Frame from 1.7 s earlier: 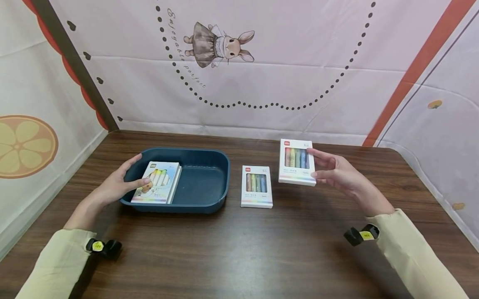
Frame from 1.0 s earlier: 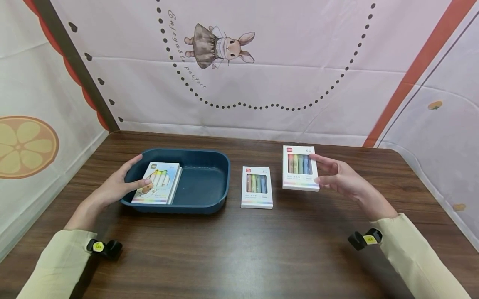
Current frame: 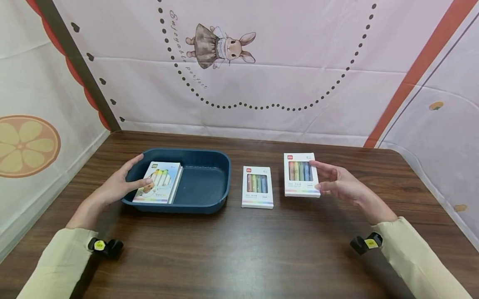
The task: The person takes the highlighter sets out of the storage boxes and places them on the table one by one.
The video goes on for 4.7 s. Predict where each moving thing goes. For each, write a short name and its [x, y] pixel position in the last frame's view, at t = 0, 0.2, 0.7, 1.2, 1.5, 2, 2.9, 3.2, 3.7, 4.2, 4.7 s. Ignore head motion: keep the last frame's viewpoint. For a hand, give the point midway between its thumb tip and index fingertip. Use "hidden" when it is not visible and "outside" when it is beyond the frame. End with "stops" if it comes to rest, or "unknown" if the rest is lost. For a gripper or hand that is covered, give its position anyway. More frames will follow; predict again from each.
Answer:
white highlighter box with window and red logo: [301, 174] [301, 175] [299, 179] [297, 182] [296, 183] [296, 185] [294, 185] stops
right hand: [311, 175] [310, 176] [308, 180] [306, 182] [306, 183] [304, 184] [302, 186] [302, 186] [304, 188] stops

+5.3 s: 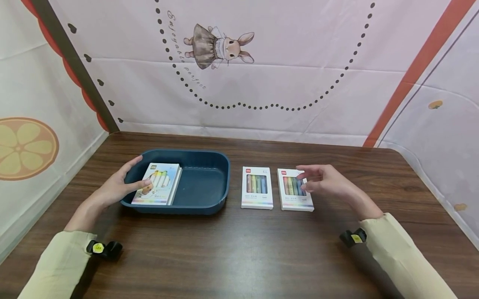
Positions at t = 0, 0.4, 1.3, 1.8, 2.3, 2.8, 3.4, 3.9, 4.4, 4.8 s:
right hand: [297, 178] [285, 173] [264, 165] [248, 163] [229, 165] [213, 167] [190, 174] [170, 184] [156, 195] [156, 197]

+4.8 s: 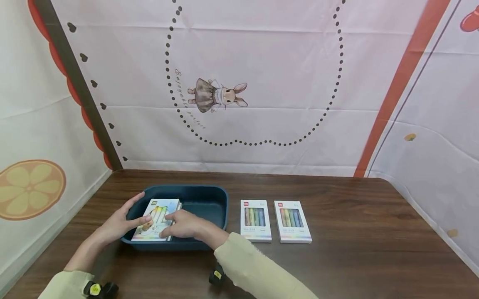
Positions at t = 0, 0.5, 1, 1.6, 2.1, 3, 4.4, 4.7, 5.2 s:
highlighter box with cartoon lion print: [156, 219] [157, 220] [156, 220] [155, 219] [154, 216] [154, 215] [178, 207] [181, 205] [185, 202]
right hand: [157, 228] [156, 229] [154, 230] [155, 223] [153, 218] [153, 215] [183, 204] [187, 203] [192, 201]

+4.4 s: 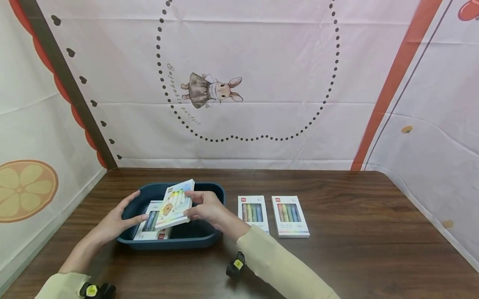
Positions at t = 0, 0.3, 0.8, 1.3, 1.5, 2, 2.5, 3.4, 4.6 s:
highlighter box with cartoon lion print: [174, 205] [177, 204] [181, 200] [187, 198] [190, 197] [198, 195] [204, 189] [209, 177] [217, 163]
right hand: [179, 202] [183, 202] [188, 199] [195, 197] [198, 196] [206, 194] [212, 188] [217, 178] [224, 164]

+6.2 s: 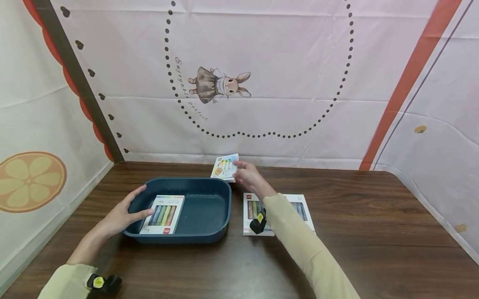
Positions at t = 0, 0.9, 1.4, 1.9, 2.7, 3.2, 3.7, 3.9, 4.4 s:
right hand: [230, 169] [228, 173] [227, 174] [231, 172] [225, 164] [208, 166] [194, 174] [189, 180] [180, 191]

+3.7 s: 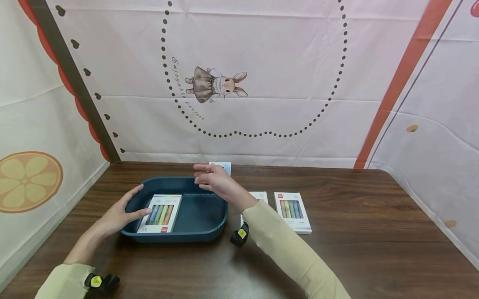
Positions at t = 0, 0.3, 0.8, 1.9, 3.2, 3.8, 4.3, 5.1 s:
white highlighter box with window and red logo: [159, 213] [159, 213] [159, 213] [159, 213] [157, 212] [158, 209] [164, 206] [170, 199]
right hand: [191, 173] [186, 179] [177, 190] [164, 209] [158, 208] [158, 205] [163, 201] [175, 195]

